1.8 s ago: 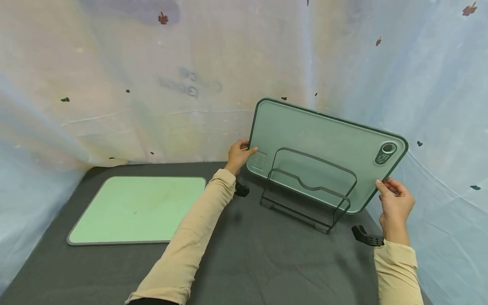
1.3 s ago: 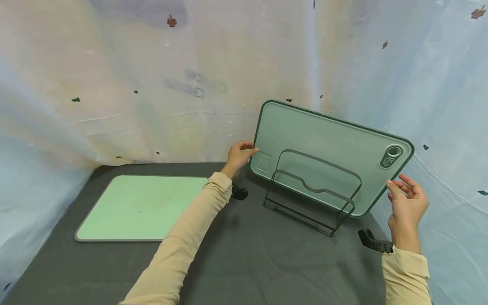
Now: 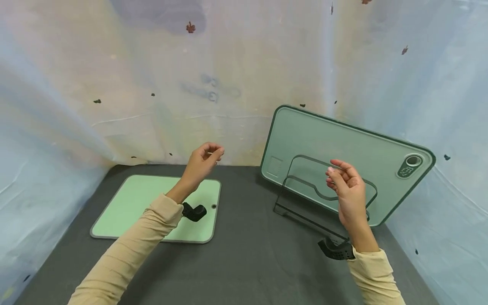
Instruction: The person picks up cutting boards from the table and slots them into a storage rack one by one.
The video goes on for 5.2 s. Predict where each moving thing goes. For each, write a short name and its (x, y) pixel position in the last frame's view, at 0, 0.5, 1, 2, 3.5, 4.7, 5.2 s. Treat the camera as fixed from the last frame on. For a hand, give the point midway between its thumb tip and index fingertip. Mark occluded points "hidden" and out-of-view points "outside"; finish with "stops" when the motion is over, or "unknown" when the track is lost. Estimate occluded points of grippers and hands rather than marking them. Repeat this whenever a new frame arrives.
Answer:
left hand: (219, 151) (189, 162) (161, 179) (116, 201) (107, 207) stops
right hand: (327, 166) (283, 170) (259, 185) (219, 209) (211, 209) stops

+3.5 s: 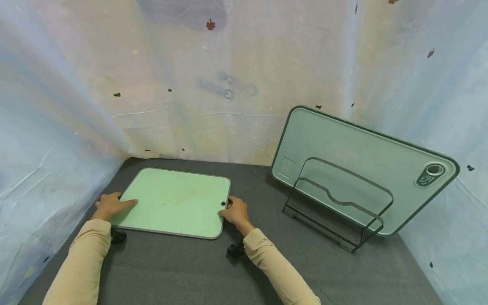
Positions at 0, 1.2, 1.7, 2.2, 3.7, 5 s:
light green cutting board: (175, 202) (173, 204) (172, 203) (171, 202) (190, 199) (233, 177)
left hand: (121, 198) (120, 200) (119, 199) (119, 200) (134, 194) (168, 168)
right hand: (220, 206) (220, 207) (221, 206) (224, 203) (245, 196) (295, 182)

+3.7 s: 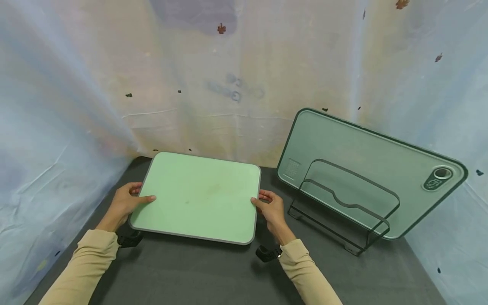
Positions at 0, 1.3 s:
light green cutting board: (198, 197) (241, 175)
left hand: (144, 191) (177, 166)
right hand: (251, 196) (301, 182)

